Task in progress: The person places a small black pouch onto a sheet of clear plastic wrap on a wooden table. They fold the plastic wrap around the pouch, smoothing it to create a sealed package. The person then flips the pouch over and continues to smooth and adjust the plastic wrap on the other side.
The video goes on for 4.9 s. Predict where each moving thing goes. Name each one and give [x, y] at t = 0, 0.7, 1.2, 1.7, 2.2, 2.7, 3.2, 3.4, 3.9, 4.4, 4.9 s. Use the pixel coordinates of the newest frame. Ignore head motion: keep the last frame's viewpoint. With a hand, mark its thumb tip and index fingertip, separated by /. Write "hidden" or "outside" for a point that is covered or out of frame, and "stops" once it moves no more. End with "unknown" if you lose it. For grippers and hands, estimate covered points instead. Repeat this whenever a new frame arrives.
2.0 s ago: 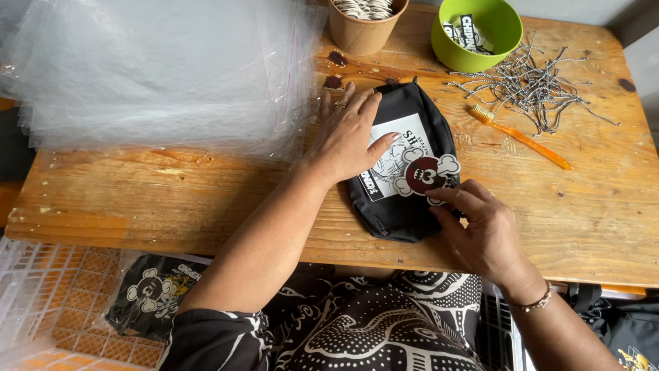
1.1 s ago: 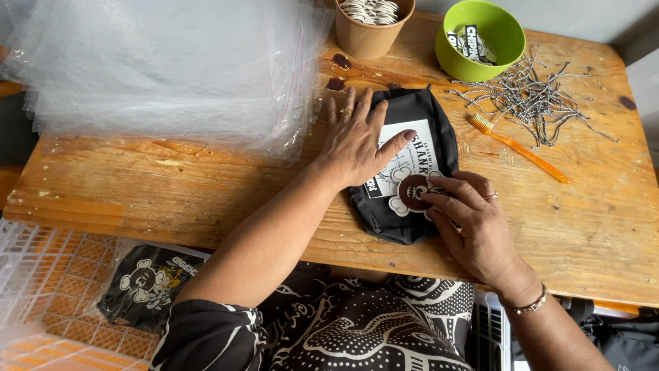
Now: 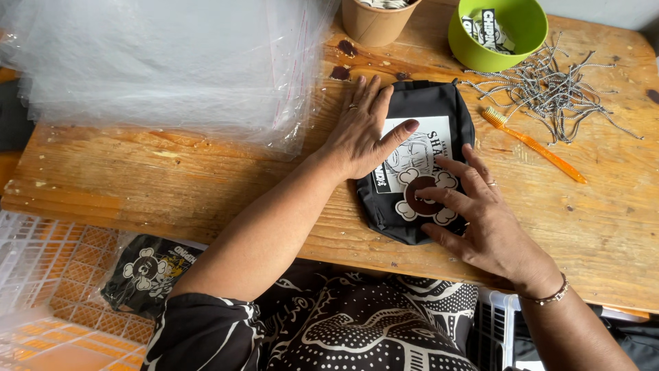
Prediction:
black pouch with white print: [415, 162] [416, 159] [417, 159] [401, 165] stops
skull and crossbones tag: [425, 196] [425, 204] [400, 209] stops
clear plastic bag: hidden hidden hidden hidden hidden hidden [182, 56] [187, 56] [249, 134] [301, 159] [301, 132]
left hand: [414, 124]/[390, 84] [414, 123]/[393, 83] [409, 115]/[388, 73] [401, 106]/[381, 74] [398, 103]/[380, 75] [317, 75]/[272, 45] [291, 71]/[288, 67] [319, 65]/[295, 72] [386, 97]/[379, 104] [440, 164]/[425, 160] [419, 136]/[412, 132]
right hand: [428, 231]/[418, 196] [419, 238]/[402, 194] [479, 173]/[479, 147] [442, 178]/[458, 138] [437, 161]/[448, 135] [429, 124]/[442, 121] [431, 133]/[438, 123] [432, 131]/[437, 122] [454, 106]/[454, 117] [421, 129]/[425, 97] [406, 142]/[425, 94]

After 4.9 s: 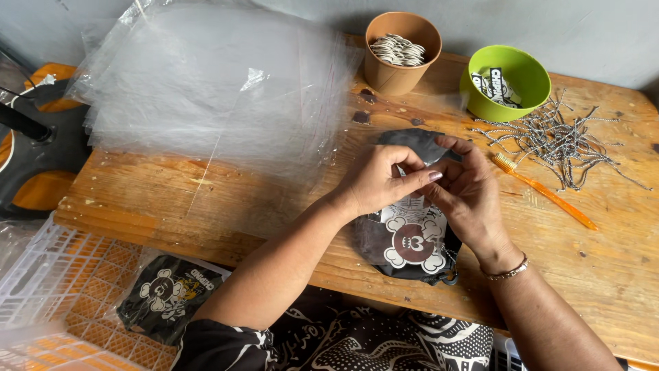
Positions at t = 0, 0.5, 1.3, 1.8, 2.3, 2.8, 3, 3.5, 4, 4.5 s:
black pouch with white print: [410, 206] [410, 206] [410, 206] [414, 203] [417, 205] [426, 208] [426, 208] [432, 204] [456, 216] [468, 213]
skull and crossbones tag: [414, 244] [414, 244] [414, 244] [414, 244] [420, 246] [435, 252] [436, 251] [442, 245] [469, 260] [483, 259]
clear plastic bag: [324, 168] [326, 166] [317, 163] [318, 164] [317, 164] [315, 164] [316, 164] [315, 164] [312, 163] [314, 159]
left hand: [433, 176]/[427, 173] [410, 162]/[414, 148] [367, 132]/[384, 136] [364, 127]/[381, 130] [363, 127]/[380, 128] [362, 126]/[379, 128] [363, 127]/[378, 129] [363, 127]/[379, 129] [411, 155]/[374, 151] [398, 144]/[378, 140]
right hand: [420, 182]/[438, 140] [433, 175]/[439, 138] [441, 180]/[460, 145] [431, 188]/[478, 156] [435, 189]/[465, 162] [440, 190]/[470, 155] [439, 189]/[468, 154] [449, 184]/[476, 149] [470, 194]/[487, 156] [488, 186]/[501, 159]

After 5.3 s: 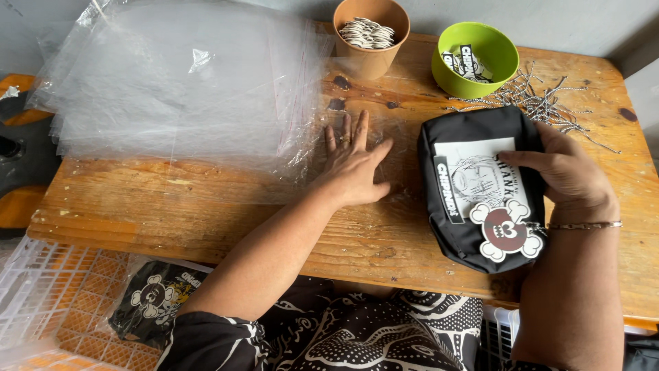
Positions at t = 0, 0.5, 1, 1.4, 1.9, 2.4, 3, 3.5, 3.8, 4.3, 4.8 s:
black pouch with white print: [481, 187] [462, 187] [463, 190] [456, 182] [432, 173] [414, 170] [410, 169] [409, 170] [408, 168] [389, 167] [386, 166]
skull and crossbones tag: [505, 230] [485, 230] [481, 231] [472, 221] [421, 206] [408, 203] [403, 205] [404, 206] [399, 206] [381, 205] [380, 203]
clear plastic bag: [295, 142] [300, 139] [301, 140] [304, 145] [306, 145] [309, 149] [309, 151] [309, 152] [309, 152] [303, 153] [301, 151]
left hand: [389, 192]/[392, 140] [400, 191]/[388, 171] [381, 163]/[371, 154] [391, 181]/[386, 179] [403, 185]/[394, 179] [377, 129]/[376, 118] [380, 126]/[377, 114] [399, 139]/[389, 119] [411, 149]/[396, 120] [410, 141]/[390, 120] [421, 126]/[397, 111]
right hand: [503, 157]/[499, 126] [482, 155]/[480, 125] [479, 161]/[478, 131] [477, 154]/[478, 128] [443, 138]/[465, 128] [436, 150]/[483, 110] [401, 164]/[403, 161] [446, 151]/[449, 129] [462, 151]/[454, 153] [450, 136]/[459, 132] [433, 131]/[443, 127]

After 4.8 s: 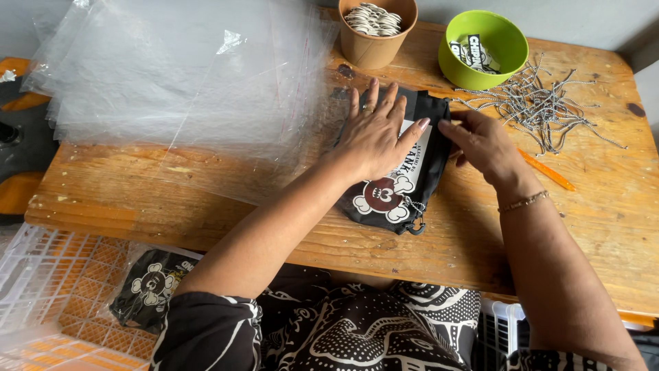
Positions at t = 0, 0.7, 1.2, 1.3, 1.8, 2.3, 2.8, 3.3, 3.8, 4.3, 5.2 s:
black pouch with white print: [389, 158] [384, 158] [380, 162] [380, 161] [374, 168] [372, 167] [369, 164] [366, 165] [369, 162] [397, 143] [378, 131]
skull and crossbones tag: [383, 195] [380, 196] [378, 201] [377, 202] [371, 208] [368, 206] [368, 202] [369, 204] [373, 201] [404, 181] [383, 173]
clear plastic bag: [304, 140] [301, 139] [302, 138] [301, 139] [298, 143] [294, 143] [296, 144] [299, 142] [302, 142] [321, 131] [311, 123]
left hand: [427, 116]/[403, 101] [430, 109]/[404, 89] [432, 114]/[413, 88] [434, 115]/[412, 86] [416, 123]/[410, 82] [404, 100]/[399, 108] [406, 96]/[401, 101] [419, 110]/[412, 113] [425, 122]/[407, 133] [407, 97]/[402, 85] [429, 135]/[415, 104]
right hand: [438, 123]/[448, 119] [423, 116]/[439, 93] [422, 111]/[434, 97] [420, 112]/[434, 100] [410, 131]/[423, 105] [407, 128]/[417, 105] [408, 130]/[404, 110] [408, 129]/[409, 92] [413, 126]/[410, 95] [449, 135]/[464, 157] [419, 141]/[422, 147]

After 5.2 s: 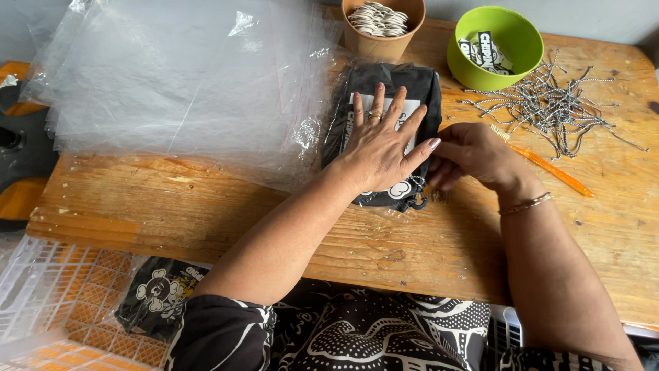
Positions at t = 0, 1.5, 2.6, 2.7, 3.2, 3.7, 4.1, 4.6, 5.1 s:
black pouch with white print: [383, 137] [381, 127] [386, 146] [386, 147] [374, 143] [407, 155] [413, 160] [399, 157] [387, 153]
skull and crossbones tag: [389, 180] hidden hidden hidden hidden hidden [397, 196] [385, 193] [371, 191]
clear plastic bag: [314, 129] [315, 122] [317, 142] [318, 142] [311, 139] [344, 141] [350, 145] [338, 144] [338, 150]
left hand: [437, 143]/[423, 109] [428, 174]/[436, 86] [445, 160]/[433, 108] [447, 158]/[426, 110] [439, 172]/[422, 121] [490, 181]/[477, 120] [422, 115]/[400, 88] [427, 140]/[381, 98] [455, 152]/[430, 113]
right hand: [427, 147]/[430, 152] [422, 166]/[422, 194] [449, 175]/[449, 181] [441, 159]/[443, 170] [429, 159]/[428, 156] [485, 155]/[487, 178] [460, 163]/[469, 183] [439, 164]/[452, 188] [452, 157]/[461, 167]

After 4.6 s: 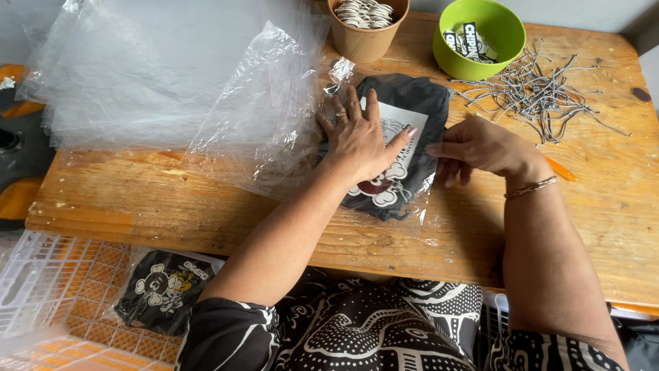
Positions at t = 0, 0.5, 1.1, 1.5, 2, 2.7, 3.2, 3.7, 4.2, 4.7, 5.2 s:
black pouch with white print: [387, 145] [375, 142] [371, 140] [361, 136] [357, 133] [357, 133] [352, 130] [352, 130] [349, 128] [323, 129] [324, 129]
skull and crossbones tag: [374, 181] [361, 180] [347, 170] [340, 164] [339, 162] [337, 162] [332, 158] [332, 158] [345, 165] [312, 165] [314, 164]
left hand: [412, 128]/[369, 88] [438, 138]/[415, 101] [427, 165]/[431, 108] [395, 151]/[430, 124] [402, 153]/[428, 122] [397, 151]/[426, 111] [392, 124]/[416, 87] [409, 123]/[422, 62] [384, 108]/[369, 78] [399, 118]/[391, 93] [416, 123]/[401, 92]
right hand: [426, 151]/[439, 175] [439, 145]/[448, 155] [451, 130]/[457, 132] [446, 145]/[439, 135] [437, 123]/[443, 112] [441, 123]/[443, 115] [406, 147]/[409, 139] [403, 148]/[399, 137] [382, 131]/[386, 128] [401, 130]/[402, 141] [357, 169]/[359, 152]

